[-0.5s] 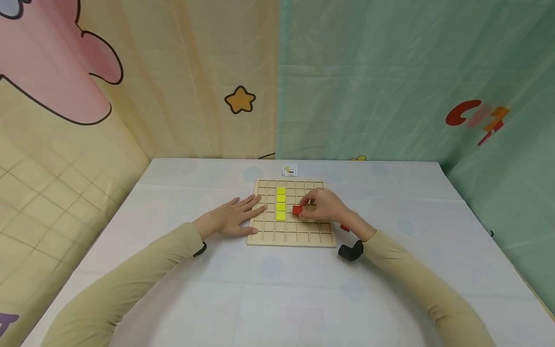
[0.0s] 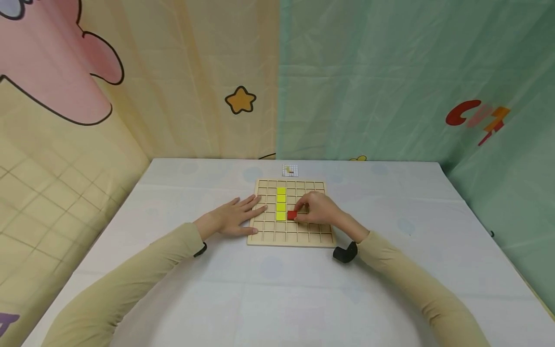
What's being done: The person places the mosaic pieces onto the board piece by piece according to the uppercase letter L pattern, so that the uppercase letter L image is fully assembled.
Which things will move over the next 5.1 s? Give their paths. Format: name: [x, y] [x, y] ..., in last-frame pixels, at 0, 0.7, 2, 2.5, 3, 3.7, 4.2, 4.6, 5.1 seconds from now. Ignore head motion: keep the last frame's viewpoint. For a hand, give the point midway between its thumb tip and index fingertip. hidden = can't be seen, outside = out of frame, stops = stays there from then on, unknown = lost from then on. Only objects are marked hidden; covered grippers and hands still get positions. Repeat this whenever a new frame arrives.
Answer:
red square mosaic tile: [346, 226] [346, 226] [346, 226] [346, 226] [347, 226] [346, 225] [336, 215] [325, 212] [309, 212]
right hand: [293, 217] [292, 219] [332, 210] [345, 220] [350, 229] [349, 227] [339, 218] [327, 215] [309, 215]

